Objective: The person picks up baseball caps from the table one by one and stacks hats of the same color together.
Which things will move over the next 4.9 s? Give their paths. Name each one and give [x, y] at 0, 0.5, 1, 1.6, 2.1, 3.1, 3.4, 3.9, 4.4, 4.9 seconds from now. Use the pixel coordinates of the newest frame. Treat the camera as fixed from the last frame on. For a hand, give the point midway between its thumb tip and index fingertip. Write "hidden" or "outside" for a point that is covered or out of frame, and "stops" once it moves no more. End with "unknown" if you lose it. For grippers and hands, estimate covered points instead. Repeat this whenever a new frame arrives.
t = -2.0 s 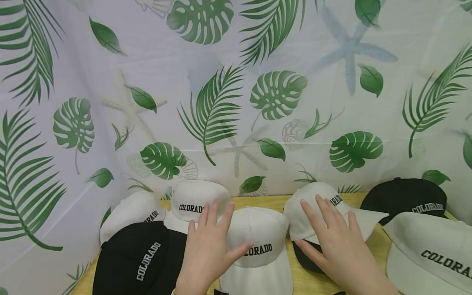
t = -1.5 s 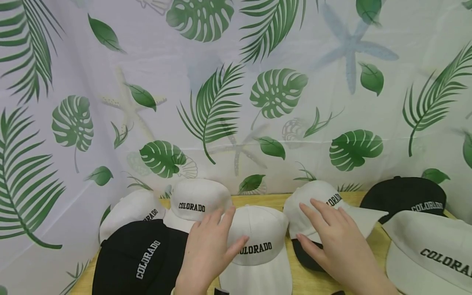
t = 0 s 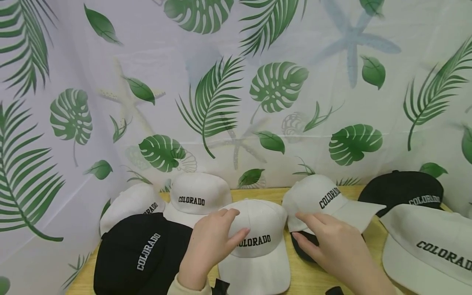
white COLORADO baseball cap: [255, 243] [255, 243] [253, 244] [258, 257] [253, 269] [253, 259] stops
left hand: [249, 216] [240, 201] [238, 201] [237, 202] [234, 212] [228, 217] [231, 213] stops
right hand: [297, 220] [293, 226] [287, 241] [298, 249] [298, 250] [297, 249] [297, 250] [301, 247] [336, 217] [359, 213]

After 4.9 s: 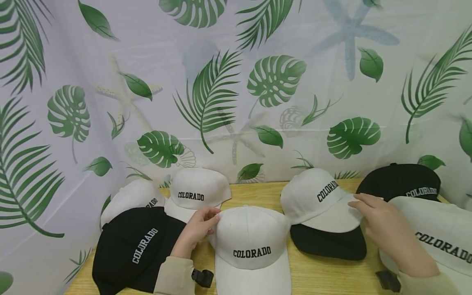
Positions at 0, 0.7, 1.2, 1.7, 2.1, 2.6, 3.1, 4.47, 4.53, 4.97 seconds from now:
white COLORADO baseball cap: [251, 252] [252, 252] [252, 251] [252, 252] [250, 271] [242, 290] [227, 291] hidden hidden hidden
white COLORADO baseball cap: [322, 200] [321, 198] [316, 183] [286, 191] [255, 215] [255, 237] [256, 243] [254, 249] stops
right hand: [356, 205] [353, 204] [358, 195] [333, 209] [291, 235] [272, 250] [285, 262] [265, 291] [265, 291] [268, 294]

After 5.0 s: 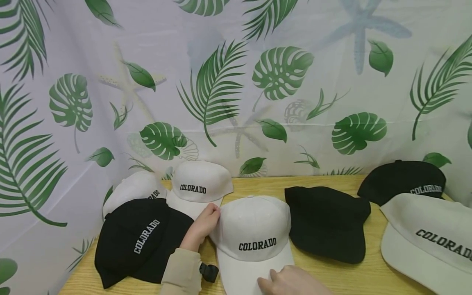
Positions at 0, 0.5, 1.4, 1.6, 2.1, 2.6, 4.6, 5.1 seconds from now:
plain black baseball cap: [329, 222] [329, 222] [329, 222] [329, 222] [329, 222] [329, 222] [336, 237] [336, 237]
right hand: [269, 287] [281, 269] [278, 267] [278, 266] [276, 267] [288, 263] [333, 271] [335, 271]

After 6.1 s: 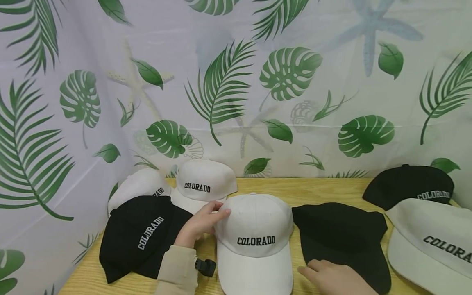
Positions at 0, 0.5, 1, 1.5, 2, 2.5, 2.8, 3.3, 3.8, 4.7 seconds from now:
black COLORADO baseball cap: [145, 235] [145, 235] [145, 235] [145, 235] [145, 235] [145, 235] [146, 234] [141, 231] [142, 209] [239, 187]
left hand: [235, 203] [234, 202] [236, 203] [235, 201] [226, 200] [206, 225] [201, 228] [187, 217] [182, 203] [260, 215]
right hand: [302, 279] [275, 276] [271, 275] [273, 276] [283, 279] [285, 276] [286, 275] [287, 270] [290, 266] [309, 221]

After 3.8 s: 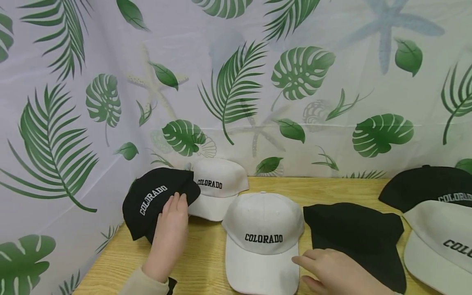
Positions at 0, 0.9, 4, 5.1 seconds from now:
black COLORADO baseball cap: [158, 203] [250, 183] [358, 224] [354, 238]
left hand: [195, 199] [270, 212] [335, 251] [335, 250]
right hand: [300, 264] [320, 220] [400, 231] [384, 246]

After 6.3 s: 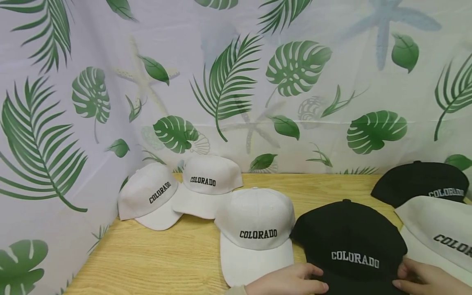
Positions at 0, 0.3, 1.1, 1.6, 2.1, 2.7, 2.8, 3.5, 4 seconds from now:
black COLORADO baseball cap: [352, 250] [355, 251] [353, 253] [352, 253] [349, 255] [347, 259] [347, 259] [352, 262] [355, 257]
left hand: [325, 269] [312, 226] [315, 212] [315, 212] [328, 204] [341, 210] [341, 209] [348, 214] [325, 208]

